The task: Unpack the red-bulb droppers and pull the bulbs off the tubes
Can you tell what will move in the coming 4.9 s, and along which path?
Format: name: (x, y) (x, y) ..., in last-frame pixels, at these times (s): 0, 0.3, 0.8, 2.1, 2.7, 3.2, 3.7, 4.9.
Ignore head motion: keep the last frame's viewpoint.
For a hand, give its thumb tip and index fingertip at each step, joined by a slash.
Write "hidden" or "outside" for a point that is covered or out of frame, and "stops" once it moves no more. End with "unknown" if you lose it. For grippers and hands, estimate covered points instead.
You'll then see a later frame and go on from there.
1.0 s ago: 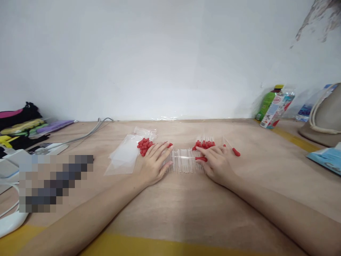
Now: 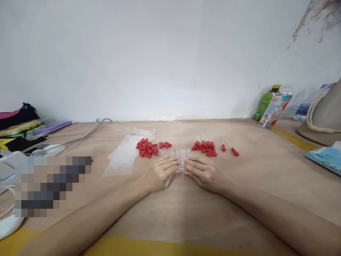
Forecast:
red rubber dropper bulb: (198, 159) (203, 154) (212, 147) (211, 154) stops
clear dropper tube: (180, 170) (180, 170) (160, 150) hidden hidden hidden hidden hidden
red rubber dropper bulb: (235, 151) (235, 151) hidden (234, 151) (201, 160) (188, 168) hidden (223, 143)
clear dropper tube: (228, 143) (228, 143) hidden (227, 143) (184, 157) (180, 168) (179, 171) (165, 153)
left hand: (178, 171)/(181, 169) (176, 172)/(180, 171) (153, 154)/(157, 151) (159, 160)/(162, 157) (170, 163)/(174, 151) (179, 169)/(182, 165) (176, 171)/(180, 170) (164, 160)/(171, 153)
right hand: (187, 172)/(183, 168) (191, 172)/(184, 169) (215, 152)/(212, 147) (229, 146)/(237, 151) (197, 160)/(196, 152) (187, 171)/(183, 163) (188, 172)/(184, 168) (225, 145)/(227, 143)

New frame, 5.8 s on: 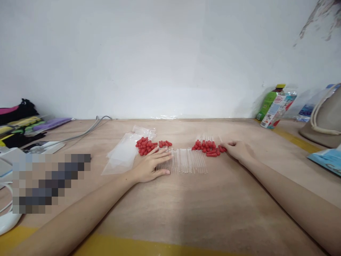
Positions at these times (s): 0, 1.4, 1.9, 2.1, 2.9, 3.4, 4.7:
red rubber dropper bulb: (225, 149) (187, 168) (207, 157) (214, 153) (235, 141) (226, 143) hidden
clear dropper tube: (221, 141) (180, 167) (180, 169) (180, 170) (165, 147) (169, 153) hidden
left hand: (169, 173)/(175, 156) (179, 169)/(181, 166) (175, 171)/(179, 170) (175, 171)/(180, 170) (161, 153)/(168, 148) (169, 161)/(174, 155) (172, 164)/(174, 160)
right hand: (221, 143)/(226, 149) (186, 168)/(183, 163) (189, 171)/(185, 169) (190, 172)/(186, 168) (231, 141)/(233, 141) (226, 144)/(226, 144) (212, 145)/(215, 145)

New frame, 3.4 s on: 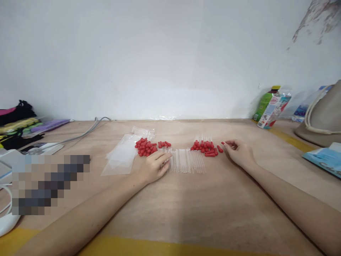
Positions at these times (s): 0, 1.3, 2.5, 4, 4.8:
red rubber dropper bulb: hidden (211, 146) (185, 165) (203, 163) (218, 139)
clear dropper tube: hidden (209, 139) (174, 164) (168, 165) (171, 151)
left hand: (168, 161)/(173, 156) (171, 165)/(174, 160) (172, 164)/(175, 160) (165, 169)/(170, 169) (170, 157)/(174, 159)
right hand: (224, 144)/(224, 144) (210, 145)/(213, 145) (194, 167)/(188, 164) (205, 171)/(198, 169) (222, 142)/(220, 139)

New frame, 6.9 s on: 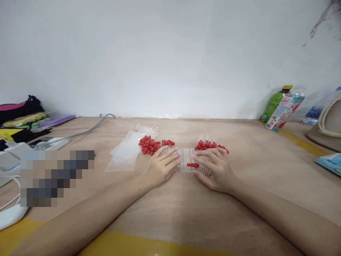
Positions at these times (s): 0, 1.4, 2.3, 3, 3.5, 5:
red rubber dropper bulb: (193, 165) (196, 173) (226, 140) (224, 144) hidden hidden
clear dropper tube: (181, 164) (186, 173) (165, 147) (169, 152) hidden hidden
red rubber dropper bulb: hidden hidden hidden hidden (215, 145) (190, 164)
clear dropper tube: hidden hidden hidden hidden (213, 139) (181, 162)
left hand: (179, 164)/(181, 163) (181, 174)/(185, 175) (161, 153)/(167, 149) (171, 163)/(174, 153) (170, 158)/(173, 153) (180, 163)/(187, 154)
right hand: (196, 170)/(192, 159) (204, 178)/(191, 174) (230, 143)/(228, 139) (223, 142)/(223, 144) (215, 146)/(214, 145) (203, 171)/(191, 169)

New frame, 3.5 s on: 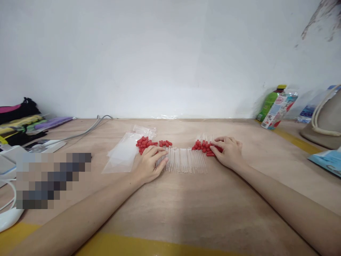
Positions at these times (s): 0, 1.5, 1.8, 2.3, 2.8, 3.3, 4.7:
red rubber dropper bulb: (212, 145) (186, 164) (188, 162) (187, 166) (190, 167) (209, 158) (215, 144)
clear dropper tube: (209, 139) (177, 162) (178, 162) (181, 165) (182, 167) (168, 158) hidden
left hand: (166, 158)/(169, 153) (176, 164)/(183, 155) (177, 163)/(180, 159) (179, 166)/(184, 165) (176, 167)/(181, 168) (165, 161)/(169, 160) (167, 161)/(169, 154)
right hand: (212, 146)/(211, 144) (199, 171)/(187, 169) (190, 171)/(185, 158) (188, 168)/(183, 166) (192, 168)/(186, 167) (208, 159)/(203, 156) (216, 145)/(219, 142)

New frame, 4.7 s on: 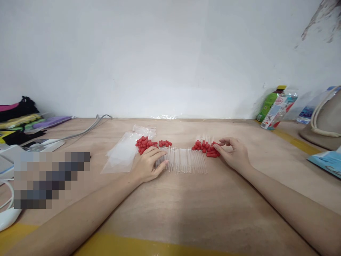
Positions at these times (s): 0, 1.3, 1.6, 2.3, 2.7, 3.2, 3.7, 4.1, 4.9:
red rubber dropper bulb: hidden hidden hidden hidden hidden (190, 167) (187, 170) (188, 172) (206, 166)
clear dropper tube: hidden hidden (214, 139) (200, 148) (189, 156) (181, 167) (181, 170) (181, 171) (174, 166)
left hand: (167, 161)/(169, 154) (165, 158)/(168, 155) (166, 158)/(168, 155) (165, 157)/(168, 155) (165, 158)/(168, 144) (176, 169)/(178, 167) (181, 171)/(183, 168) (180, 174)/(183, 172) (171, 169)/(175, 167)
right hand: (216, 146)/(219, 142) (216, 144)/(216, 144) (215, 136)/(222, 140) unknown

